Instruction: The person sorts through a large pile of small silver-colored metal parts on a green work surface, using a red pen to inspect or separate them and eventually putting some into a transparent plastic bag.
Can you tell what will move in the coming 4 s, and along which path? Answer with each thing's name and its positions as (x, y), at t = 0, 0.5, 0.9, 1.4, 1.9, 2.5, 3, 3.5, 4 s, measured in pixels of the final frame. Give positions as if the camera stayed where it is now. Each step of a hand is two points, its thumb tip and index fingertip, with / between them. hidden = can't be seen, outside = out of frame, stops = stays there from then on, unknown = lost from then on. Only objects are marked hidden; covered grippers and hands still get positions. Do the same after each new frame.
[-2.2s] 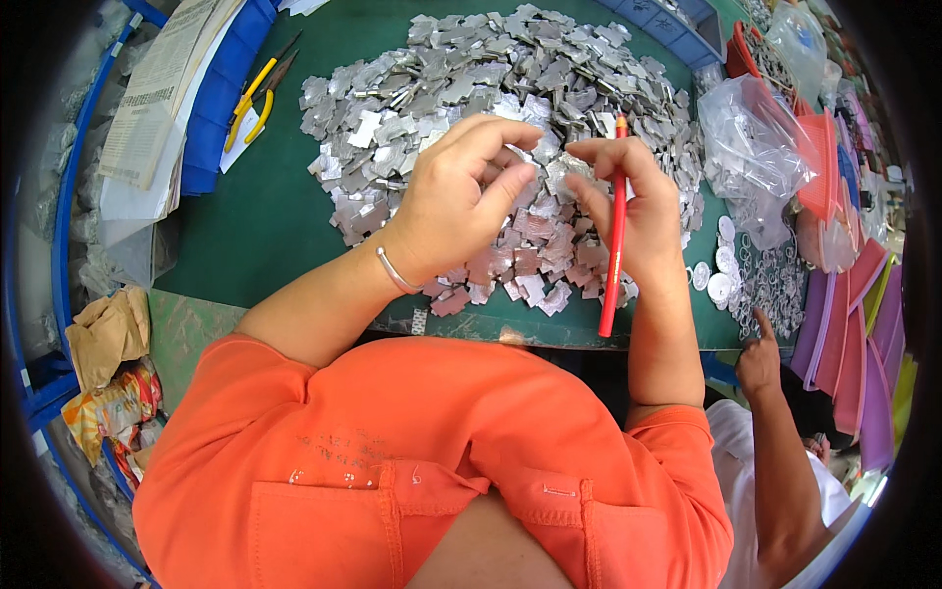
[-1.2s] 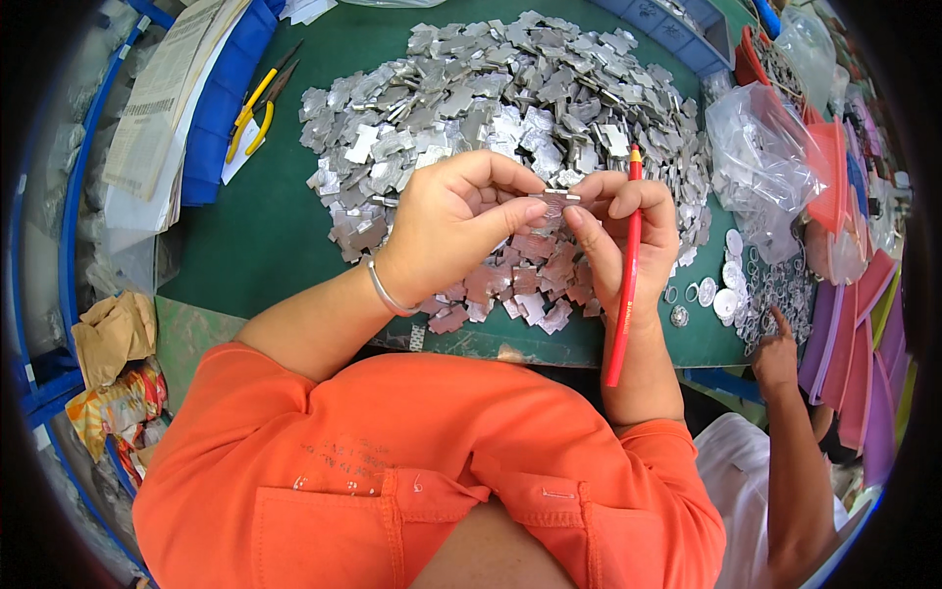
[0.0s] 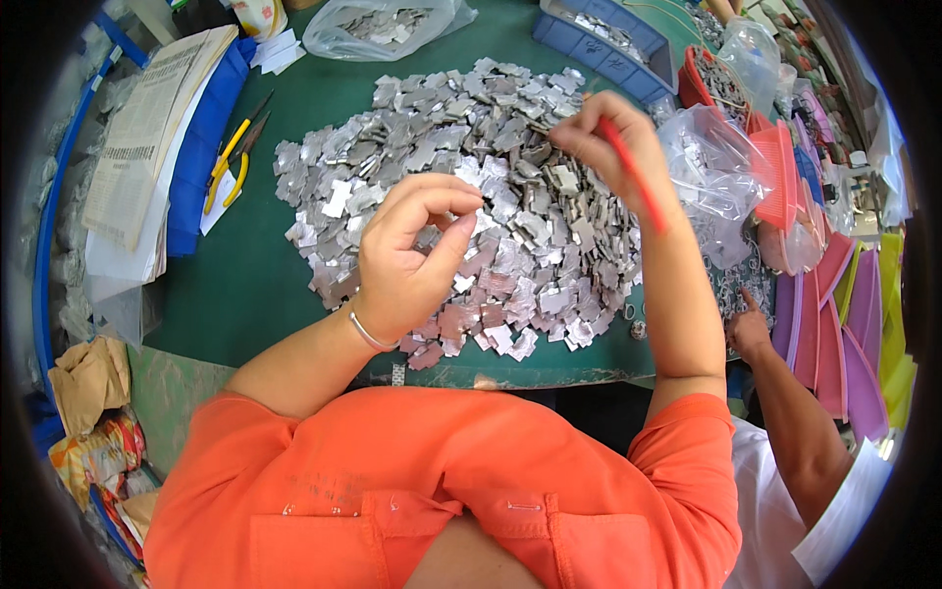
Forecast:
red pen: (633, 172) (562, 208) (594, 278) (565, 291) (594, 285) (578, 290) (594, 286) (717, 197) (588, 283)
small silver metal plate: hidden hidden (516, 210) (516, 246) (512, 232) (510, 224) (521, 238) hidden hidden
left hand: (465, 221)/(474, 206) (474, 228)/(481, 196) (483, 223)/(490, 207) (503, 269)/(500, 223) (496, 233)/(501, 205) (494, 238)/(490, 219) (488, 249)/(490, 229) (418, 185)/(423, 172) (448, 177)/(443, 158)
right hand: (565, 136)/(588, 132) (550, 164)/(565, 154) (545, 215)/(575, 221) (539, 231)/(557, 244) (531, 245)/(563, 233) (541, 234)/(571, 242) (549, 230)/(577, 227) (738, 158)/(747, 173) (559, 218)/(577, 227)

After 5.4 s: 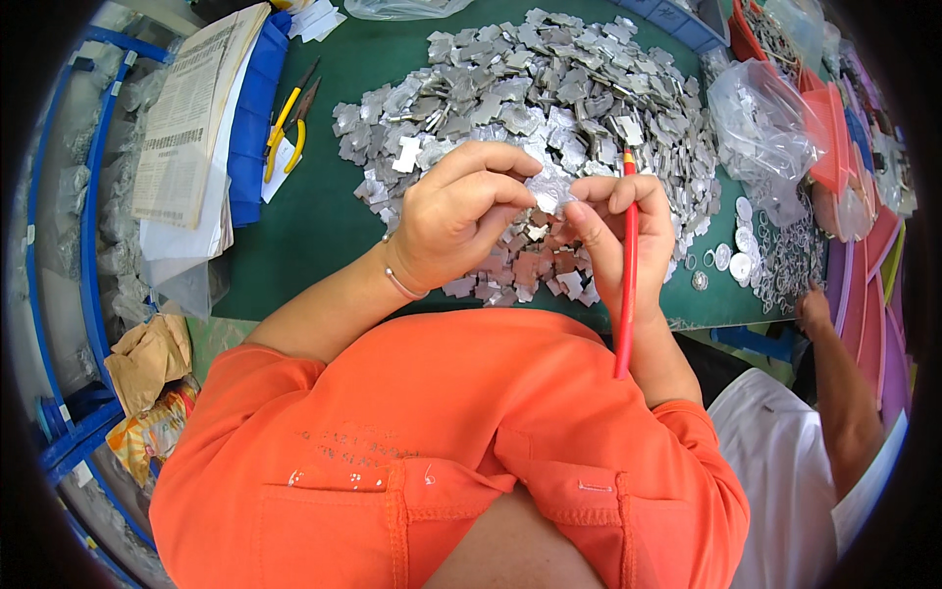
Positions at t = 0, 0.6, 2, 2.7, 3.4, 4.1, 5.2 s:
red pen: (630, 262) (684, 187) (604, 223) (621, 237) (601, 243) (608, 246) (643, 277)
small silver metal plate: hidden hidden (549, 165) (546, 179) (549, 181) (548, 192) (549, 197)
left hand: (516, 198)/(526, 196) (494, 120)/(491, 100) (530, 166)/(527, 151) (521, 154)/(520, 172) (518, 160)/(525, 171) (532, 182)/(534, 179) (530, 195)/(535, 190)
right hand: (576, 204)/(612, 201) (679, 127)/(694, 140) (566, 178)/(606, 172) (563, 196)/(603, 178) (572, 197)/(604, 196) (577, 194)/(593, 179) (575, 217)/(585, 214)

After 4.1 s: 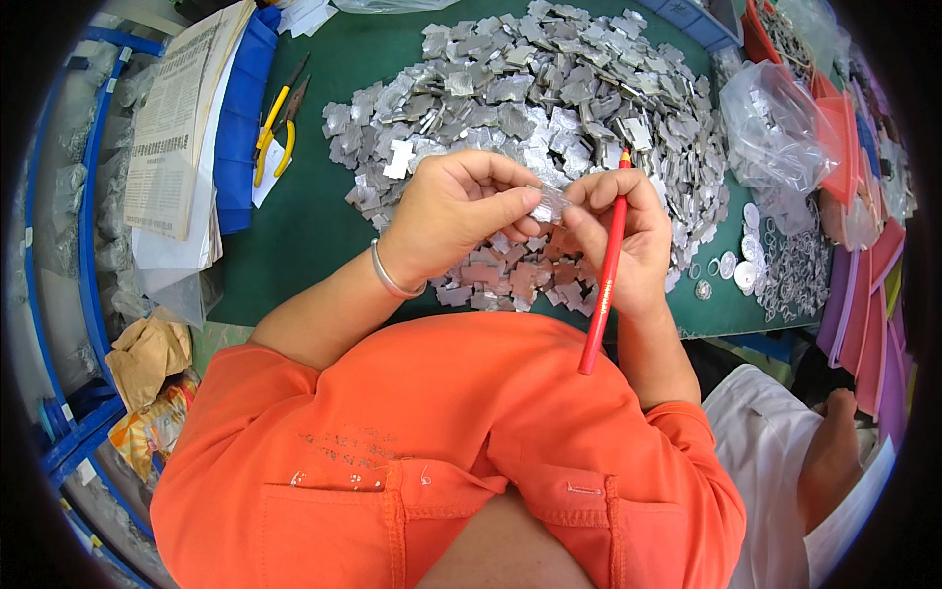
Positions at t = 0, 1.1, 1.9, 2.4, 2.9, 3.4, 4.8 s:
red pen: (611, 262) (645, 299) (632, 271) (631, 281) (647, 275) (648, 276) (663, 298)
small silver metal plate: (549, 203) (550, 208) (548, 215) (567, 203) (569, 200) (567, 205) (557, 223)
left hand: (532, 193)/(534, 188) (529, 206)/(535, 200) (526, 204)/(531, 198) (537, 195)/(545, 183) (541, 203)/(546, 179) (538, 204)/(543, 177) (530, 224)/(534, 205)
right hand: (579, 205)/(597, 190) (577, 231)/(587, 230) (587, 212)/(600, 194) (592, 221)/(613, 222) (595, 218)/(629, 206) (617, 211)/(629, 200) (610, 226)/(614, 225)

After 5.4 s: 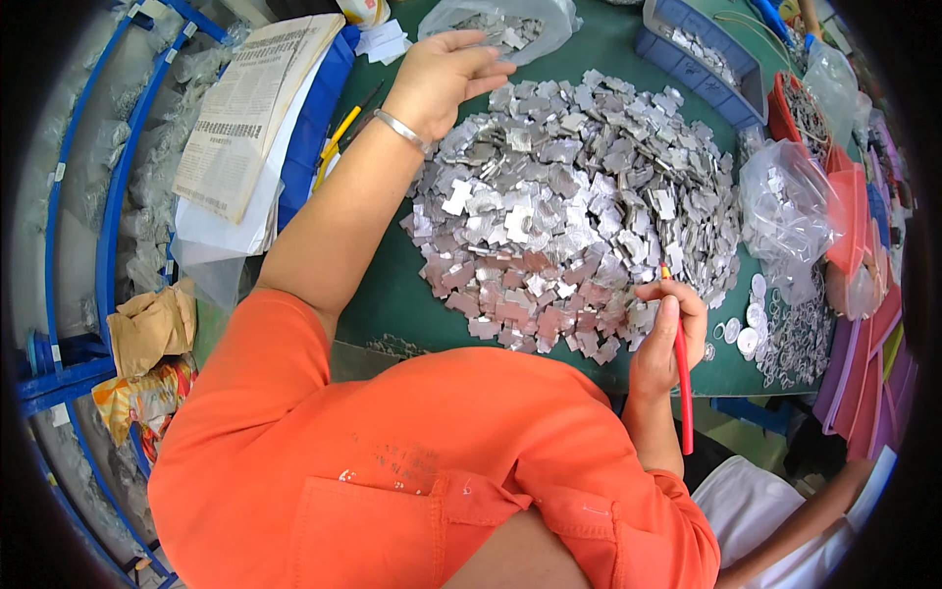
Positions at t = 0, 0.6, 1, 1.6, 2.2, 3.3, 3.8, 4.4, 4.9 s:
red pen: (683, 361) (646, 317) (648, 313) (724, 241) (690, 246) (654, 287) (681, 296) (664, 310) (624, 299)
small silver metal plate: hidden (567, 228) (584, 253) (645, 183) hidden hidden hidden hidden hidden
left hand: (496, 57)/(499, 53) (554, 207)/(555, 205) (562, 232)/(575, 233) (553, 220)/(563, 193) (534, 148)/(526, 122) (571, 248)/(583, 209) (566, 247)/(578, 217) stops
right hand: (667, 298)/(664, 284) (618, 267)/(624, 247) (606, 263)/(629, 242) (671, 179)/(678, 168) (645, 191)/(646, 180) (602, 231)/(623, 219) (628, 243)/(622, 231) (602, 262)/(606, 266) (594, 250)/(613, 236)

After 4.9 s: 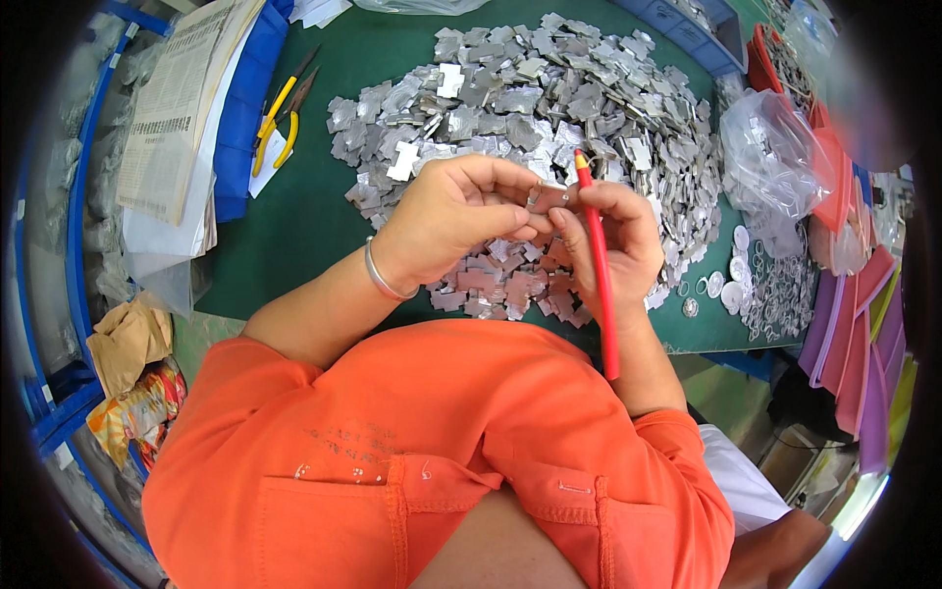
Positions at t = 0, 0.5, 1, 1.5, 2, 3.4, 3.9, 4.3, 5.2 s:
red pen: (601, 262) (619, 259) (620, 260) (772, 86) (692, 230) (625, 256) (625, 258) (626, 260) (703, 210)
small silver metal plate: (549, 199) (549, 197) (546, 203) outside hidden hidden hidden hidden hidden
small silver metal plate: hidden hidden hidden hidden (475, 87) (547, 196) (544, 205) (551, 213) hidden
left hand: (526, 207)/(542, 177) (533, 209)/(534, 164) (530, 210)/(533, 176) (494, 167)/(495, 145) (482, 98)/(476, 76) (544, 210)/(545, 189) (542, 216)/(536, 200) (537, 214)/(535, 201) (526, 127)/(530, 117)
right hand: (562, 208)/(584, 193) (575, 210)/(607, 184) (566, 219)/(605, 188) (742, 38)/(733, 32) (666, 170)/(648, 163) (569, 215)/(599, 191) (568, 219)/(601, 194) (569, 222)/(603, 200) (658, 152)/(668, 147)

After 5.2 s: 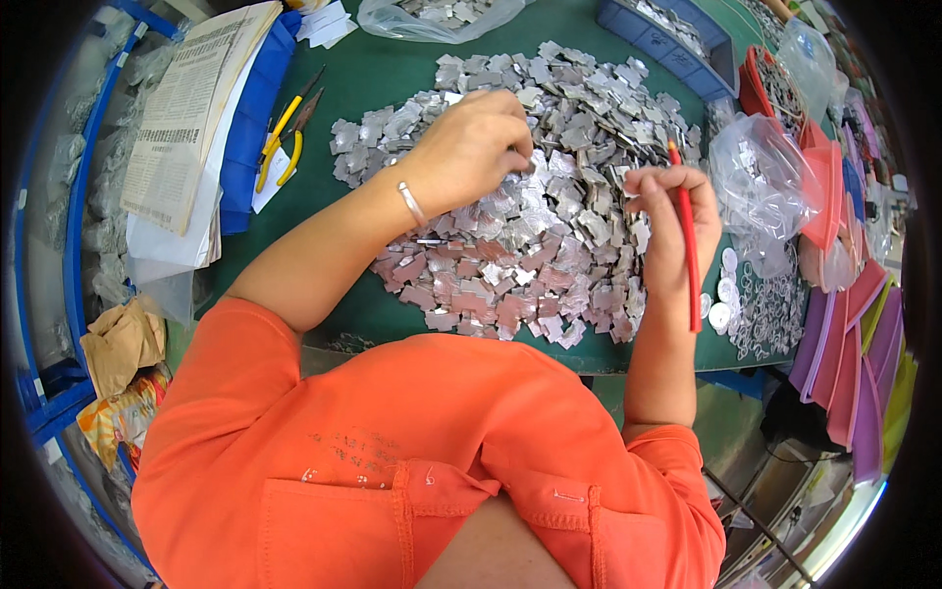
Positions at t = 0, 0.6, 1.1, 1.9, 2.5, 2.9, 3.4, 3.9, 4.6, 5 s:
red pen: (689, 236) (633, 285) (651, 325) (647, 317) (641, 316) (768, 208) (592, 261) (590, 262) (688, 298) (776, 346)
small silver metal plate: (527, 165) (555, 226) (588, 270) (588, 260) (591, 262) hidden hidden hidden hidden hidden
left hand: (521, 156)/(525, 146) (534, 207)/(546, 198) (564, 288)/(576, 266) (568, 264)/(571, 238) (564, 260)/(572, 265) (506, 210)/(522, 209) (509, 218)/(514, 196) (515, 220)/(512, 199) stops
right hand: (646, 180)/(656, 175) (575, 249)/(608, 231) (610, 277)/(645, 272) (610, 272)/(642, 262) (596, 275)/(636, 265) (775, 188)/(786, 185) (583, 240)/(598, 233) (579, 237)/(597, 230) (684, 251)/(695, 256) (794, 317)/(792, 326)

